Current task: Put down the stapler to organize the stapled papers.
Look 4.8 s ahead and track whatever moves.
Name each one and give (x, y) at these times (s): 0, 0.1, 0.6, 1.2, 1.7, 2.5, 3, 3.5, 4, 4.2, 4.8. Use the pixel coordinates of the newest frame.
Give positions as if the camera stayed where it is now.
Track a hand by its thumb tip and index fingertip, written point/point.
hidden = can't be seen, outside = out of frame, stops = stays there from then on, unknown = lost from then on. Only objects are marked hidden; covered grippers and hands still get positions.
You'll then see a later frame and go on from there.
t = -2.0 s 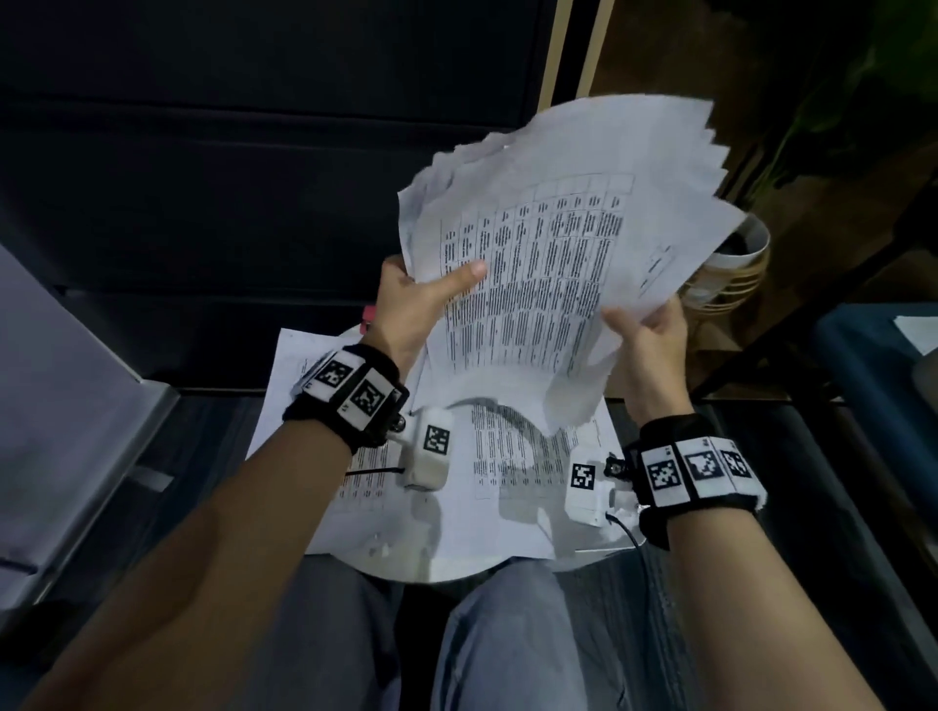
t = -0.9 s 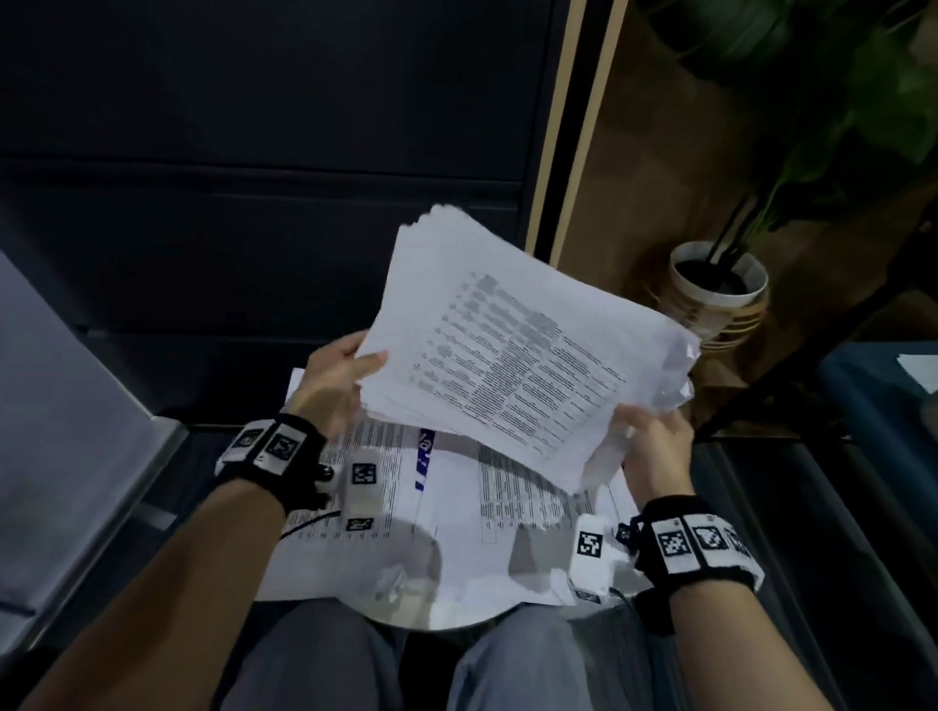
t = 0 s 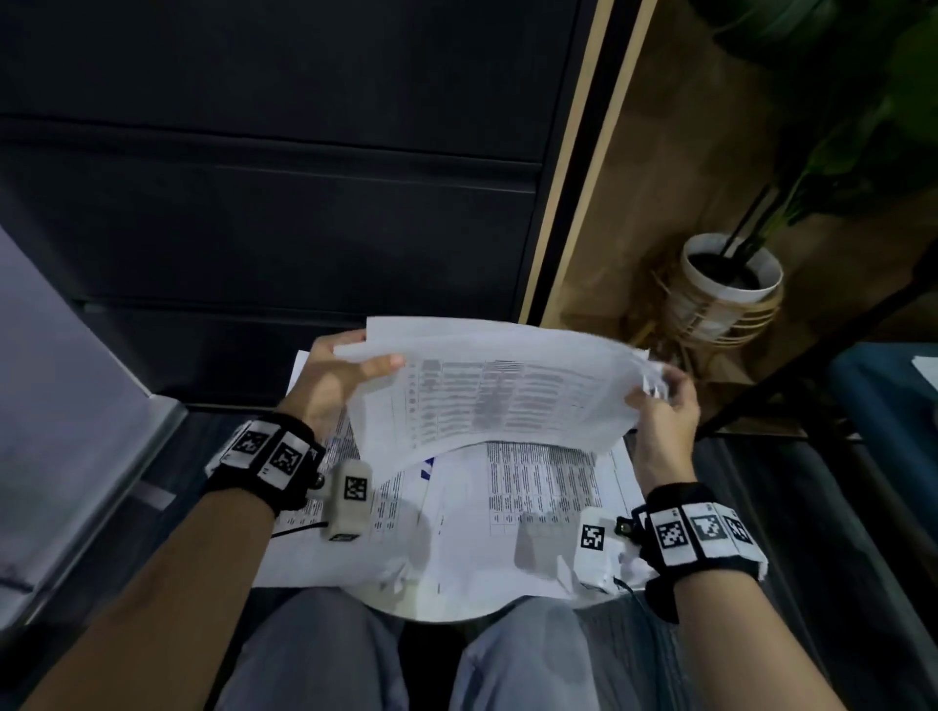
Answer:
stack of printed papers: (498, 393) (496, 398) (497, 400) (492, 420) (497, 404) (490, 401) (478, 403) (472, 409) (477, 409) (481, 407) (496, 374)
left hand: (409, 360)/(407, 339) (411, 357)/(413, 340) (383, 352)/(377, 342) (398, 375)/(392, 355) (407, 367)/(402, 333) (397, 384)/(395, 367) (398, 391)/(398, 378) (392, 398)/(395, 380) (404, 390)/(402, 376) (398, 391)/(403, 377) (452, 334)/(456, 329)
right hand: (627, 401)/(644, 372) (620, 409)/(639, 371) (609, 396)/(615, 404) (622, 416)/(643, 373) (631, 401)/(668, 359) (606, 406)/(603, 384) (597, 415)/(600, 339) (604, 376)/(603, 339) (590, 367)/(594, 363) (612, 360)/(608, 353) (538, 360)/(540, 296)

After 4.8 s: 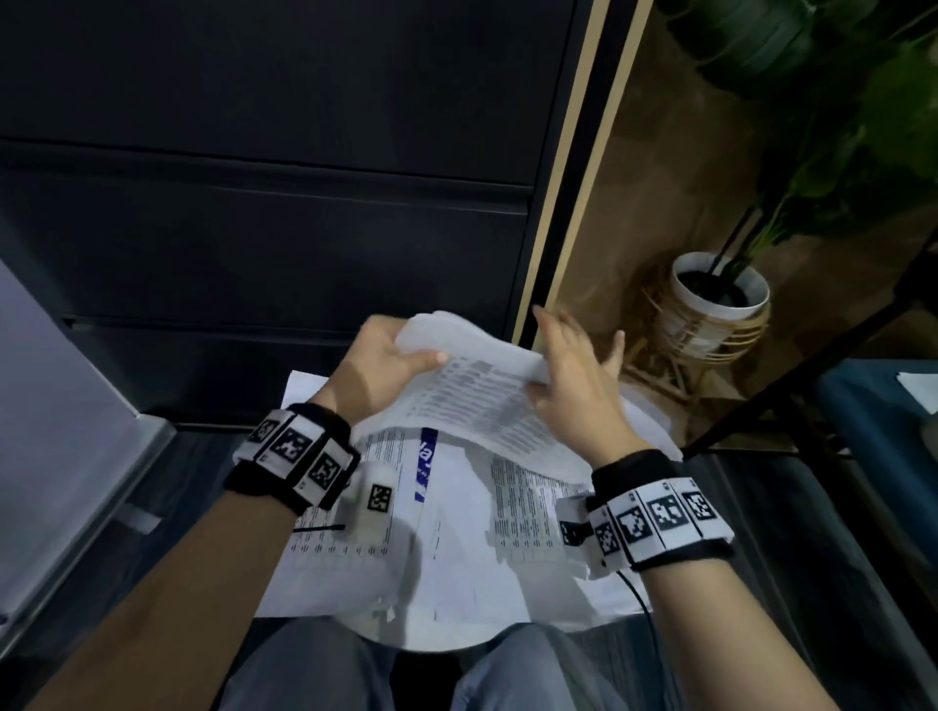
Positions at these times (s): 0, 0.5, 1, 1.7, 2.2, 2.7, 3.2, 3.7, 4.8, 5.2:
stack of printed papers: (491, 396) (522, 350) (527, 397) (533, 389) (539, 394) (529, 379) (493, 399) (529, 367) (405, 367) (327, 477)
left hand: (447, 356)/(451, 352) (467, 359)/(442, 325) (487, 358)/(463, 335) (492, 352)/(451, 349) (501, 357)/(451, 355) (481, 369)/(452, 366) (459, 394)/(435, 374) (497, 373)/(436, 352) (335, 335)/(335, 326) (248, 456)/(272, 432)
right hand: (533, 382)/(533, 318) (589, 364)/(585, 341) (595, 394)/(609, 365) (599, 397)/(602, 371) (601, 402)/(616, 378) (583, 416)/(592, 382) (576, 444)/(570, 436) (593, 397)/(589, 383) (485, 406)/(486, 384) (403, 479)/(414, 467)

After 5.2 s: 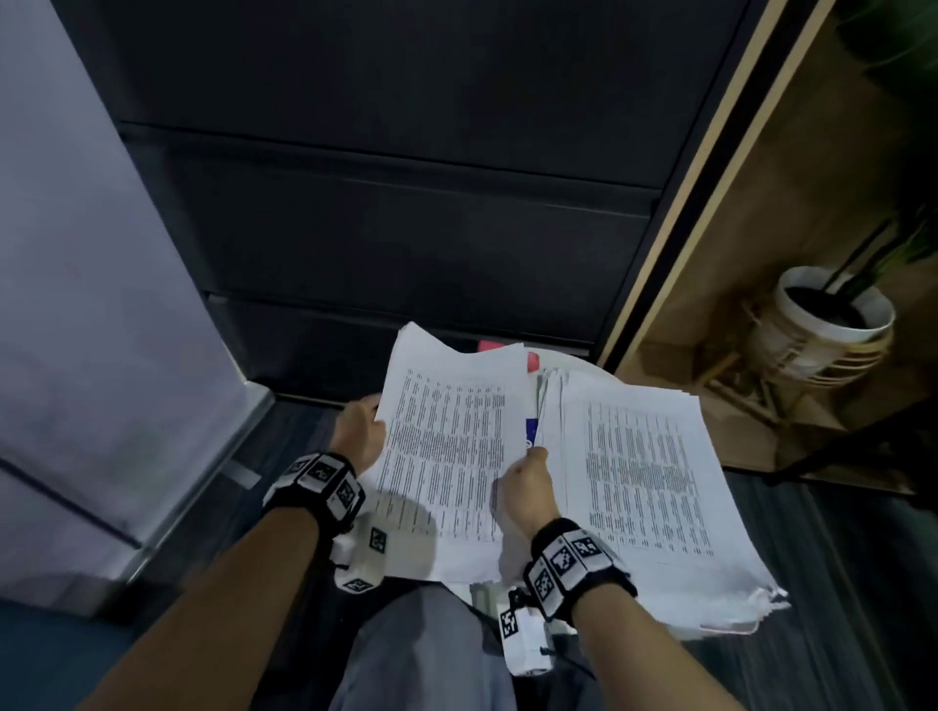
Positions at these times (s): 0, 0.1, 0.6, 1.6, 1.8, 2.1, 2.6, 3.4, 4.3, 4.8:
stack of printed papers: (446, 454) (442, 449) (444, 451) (514, 455) stops
stack of printed papers: (642, 484) (642, 484) (642, 484) (642, 484) (679, 472) (685, 469) (692, 466) (662, 470) (794, 383) (724, 358)
left hand: (375, 427)/(394, 408) (377, 424)/(383, 402) (384, 455)/(394, 433) (551, 470)/(534, 446) (571, 463)/(565, 457) (565, 475)/(560, 464) (569, 460)/(568, 432) (555, 478)/(522, 463) (653, 370)/(615, 346) (611, 347)/(590, 344)
right hand: (516, 466)/(522, 455) (511, 466)/(518, 457) (514, 473)/(526, 476) (648, 518)/(650, 496) (646, 510)/(648, 494) (644, 518)/(649, 495) (640, 508)/(651, 490) (698, 491)/(735, 479) (758, 403)/(773, 386) (690, 464)/(684, 465)

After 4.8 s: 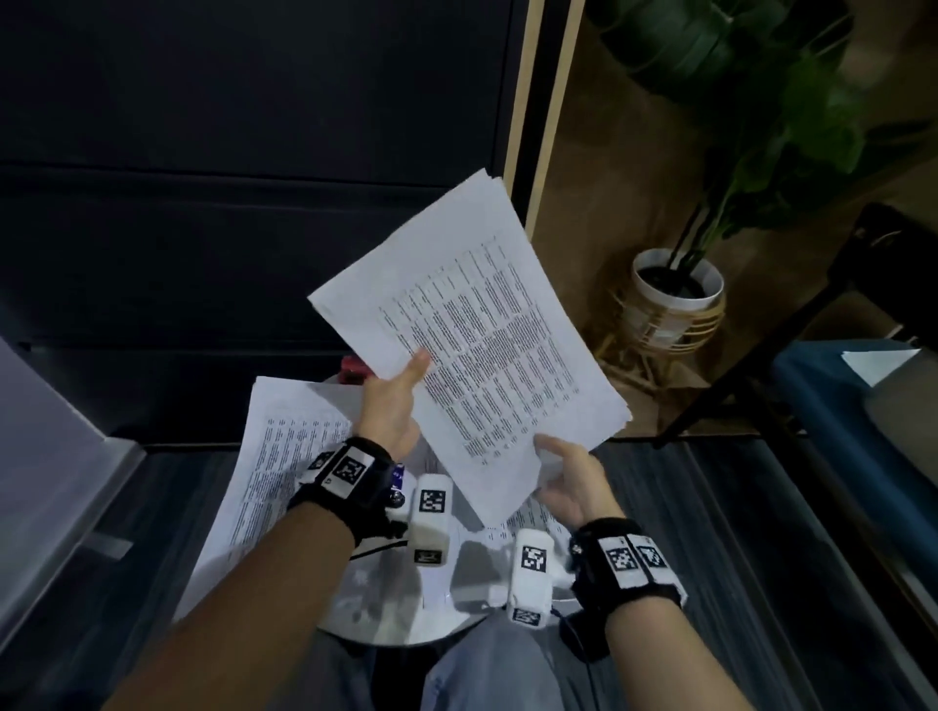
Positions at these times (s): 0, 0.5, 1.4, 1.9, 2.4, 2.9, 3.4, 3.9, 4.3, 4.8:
stack of printed papers: (472, 344) (485, 386) (483, 433) (487, 421) (480, 418) (479, 371) (490, 316) (468, 413) (277, 398) (250, 485)
left hand: (430, 346)/(421, 346) (412, 389)/(378, 377) (427, 407)/(397, 397) (435, 402)/(408, 378) (421, 399)/(397, 392) (422, 340)/(392, 291) (439, 325)/(408, 318) (441, 389)/(419, 392) (296, 371)/(299, 361) (239, 464)/(239, 462)
right hand: (532, 445)/(534, 447) (594, 428)/(585, 411) (598, 430)/(604, 399) (595, 434)/(599, 405) (602, 430)/(624, 388) (567, 344)/(559, 347) (570, 317)/(567, 328) (547, 416)/(551, 400) (436, 441)/(425, 443) (378, 519)/(382, 513)

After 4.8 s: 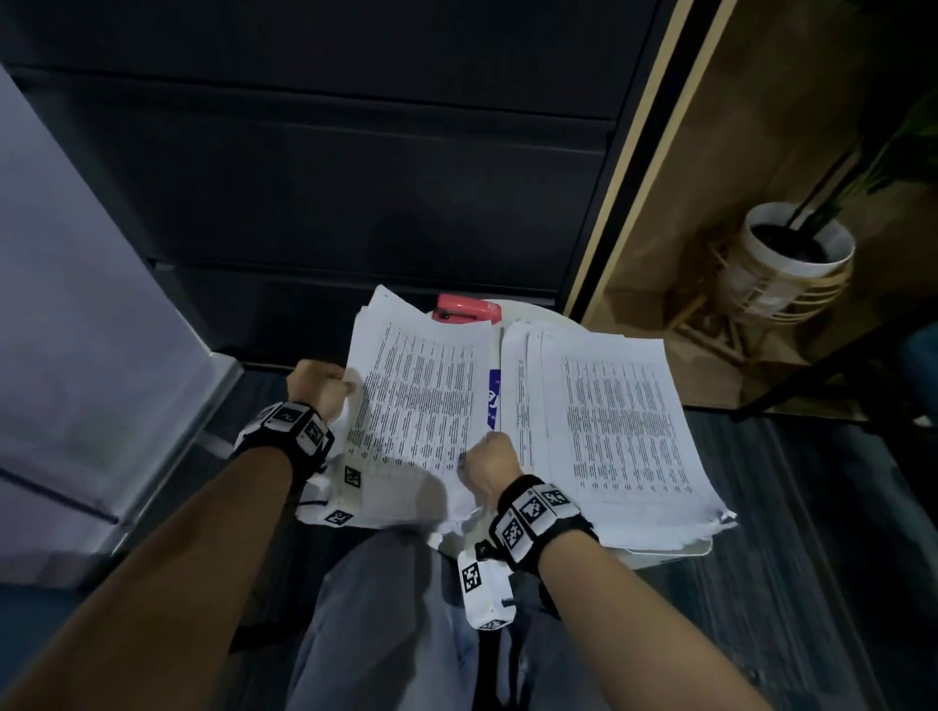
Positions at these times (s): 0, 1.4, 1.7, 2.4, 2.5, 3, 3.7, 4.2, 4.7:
stack of printed papers: (418, 403) (467, 364) stops
stack of printed papers with crumpled corners: (616, 432) (594, 418) (602, 424) (682, 316) (677, 339) (691, 349) (699, 320) (668, 363) (669, 365)
left hand: (350, 387)/(349, 385) (532, 405)/(508, 403) (533, 415)/(519, 418) (600, 307)/(560, 294) (597, 328)/(571, 316) (618, 296)/(591, 286) (520, 301)/(525, 293) (553, 346)/(539, 323) (564, 343)/(558, 330)
right hand: (475, 453)/(475, 448) (639, 450)/(645, 449) (646, 451)/(646, 449) (698, 345)/(717, 317) (689, 355)/(711, 329) (714, 346)/(743, 315) (755, 405)/(765, 381) (753, 397)/(766, 366) (754, 412)/(767, 383)

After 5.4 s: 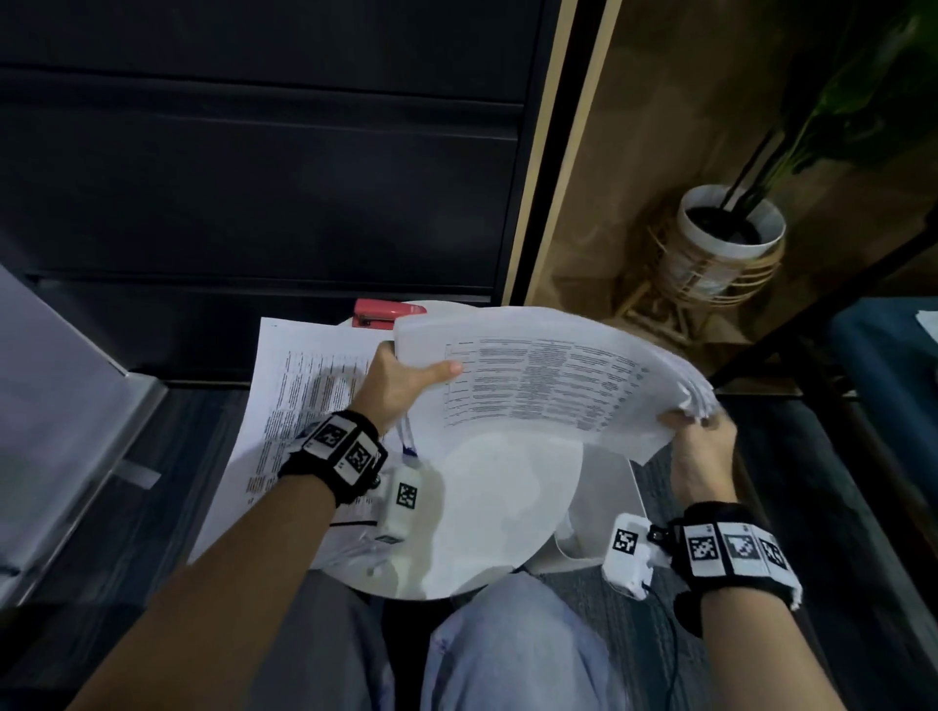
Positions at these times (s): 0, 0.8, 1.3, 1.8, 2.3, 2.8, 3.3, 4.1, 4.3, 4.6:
stack of printed papers with crumpled corners: (542, 378) (558, 361) (575, 357) (549, 307) (537, 348) (537, 341) (534, 335) (509, 412) (508, 412) (501, 418)
left hand: (467, 363)/(447, 353) (464, 343)/(446, 326) (537, 311)/(546, 319) (490, 303)/(461, 275) (489, 314)/(440, 297) (490, 317)/(474, 290) (481, 325)/(448, 310) (490, 383)/(474, 377) (495, 381)/(473, 375) (476, 390)/(470, 376)
right hand: (662, 416)/(670, 382) (671, 383)/(678, 370) (633, 330)/(643, 317) (636, 322)/(634, 298) (597, 360)/(606, 328) (597, 351)/(607, 324) (589, 360)/(592, 337) (536, 337)/(526, 283) (525, 320)/(519, 301) (520, 335)/(515, 331)

